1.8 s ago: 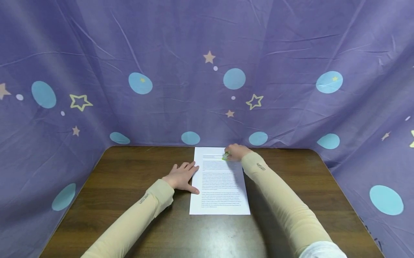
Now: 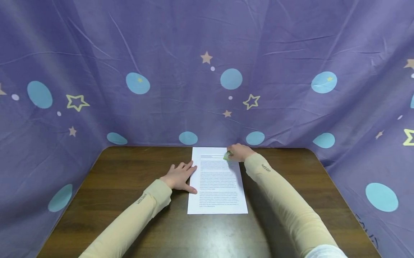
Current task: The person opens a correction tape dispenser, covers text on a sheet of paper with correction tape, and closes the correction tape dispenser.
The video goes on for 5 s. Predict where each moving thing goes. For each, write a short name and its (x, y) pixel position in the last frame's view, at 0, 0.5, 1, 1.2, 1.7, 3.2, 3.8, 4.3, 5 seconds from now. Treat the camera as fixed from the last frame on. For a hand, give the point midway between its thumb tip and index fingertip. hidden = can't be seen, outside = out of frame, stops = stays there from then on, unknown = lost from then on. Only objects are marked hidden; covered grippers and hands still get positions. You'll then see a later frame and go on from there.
green correction tape dispenser: (227, 156) (220, 155) (212, 158) (212, 158) (211, 158) (215, 158) (219, 158) (222, 159) (227, 158)
right hand: (225, 157) (217, 157) (209, 159) (208, 160) (208, 160) (212, 161) (216, 160) (219, 160) (225, 161)

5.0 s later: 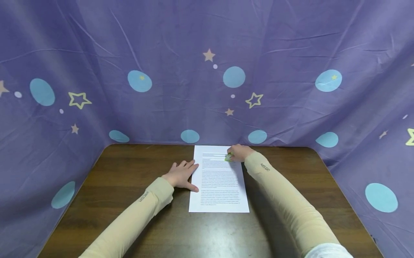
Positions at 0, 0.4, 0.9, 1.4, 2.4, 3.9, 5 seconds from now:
green correction tape dispenser: (228, 157) (231, 157) (232, 157) (236, 157) (238, 157) (208, 159) (209, 158)
right hand: (226, 159) (228, 160) (229, 158) (232, 159) (234, 159) (204, 159) (204, 160)

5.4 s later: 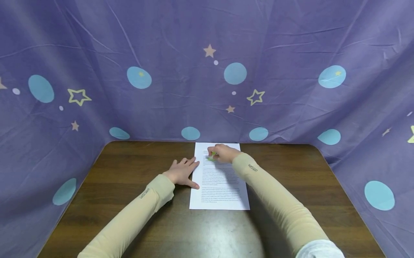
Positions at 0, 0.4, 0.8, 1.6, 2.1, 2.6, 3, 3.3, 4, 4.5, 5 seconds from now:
green correction tape dispenser: (212, 156) (214, 157) (217, 157) (222, 157) (224, 157) (228, 157) (230, 158) (232, 157) (235, 158) stops
right hand: (207, 158) (210, 158) (212, 158) (217, 158) (221, 157) (224, 158) (227, 158) (229, 158) (232, 158) stops

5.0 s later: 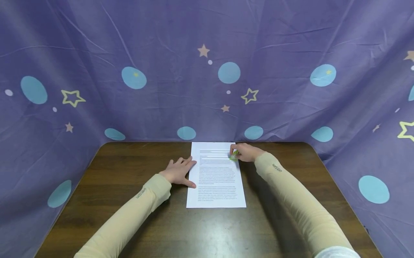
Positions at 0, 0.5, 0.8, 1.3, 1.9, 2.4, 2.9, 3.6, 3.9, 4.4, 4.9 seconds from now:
green correction tape dispenser: (234, 156) (224, 155) (216, 156) (206, 156) (203, 157) (202, 158) (204, 158) (208, 158) (209, 158) (211, 158) (213, 158)
right hand: (228, 156) (218, 157) (211, 157) (200, 157) (197, 158) (198, 158) (199, 159) (203, 158) (204, 159) (206, 158) (209, 158)

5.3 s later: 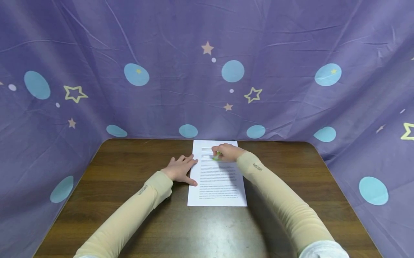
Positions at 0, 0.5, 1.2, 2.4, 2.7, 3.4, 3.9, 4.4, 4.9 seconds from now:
green correction tape dispenser: (217, 156) (220, 157) (224, 156) (231, 157) (233, 157) (237, 157) (237, 156) (226, 157) (218, 158)
right hand: (213, 156) (216, 157) (221, 157) (228, 157) (230, 157) (233, 158) (232, 158) (221, 158) (213, 159)

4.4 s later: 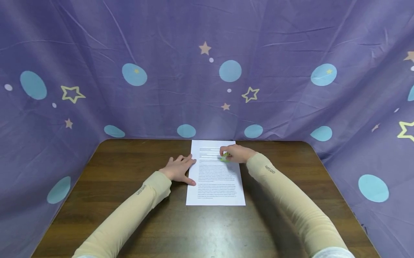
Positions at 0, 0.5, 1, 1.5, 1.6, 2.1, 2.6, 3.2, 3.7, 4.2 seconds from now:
green correction tape dispenser: (224, 157) (217, 158) (215, 158) (216, 158) (216, 158) (220, 158) (223, 158) (228, 158) (231, 159) (234, 159)
right hand: (220, 158) (211, 159) (211, 159) (212, 159) (213, 159) (216, 159) (220, 159) (225, 159) (228, 159) (231, 160)

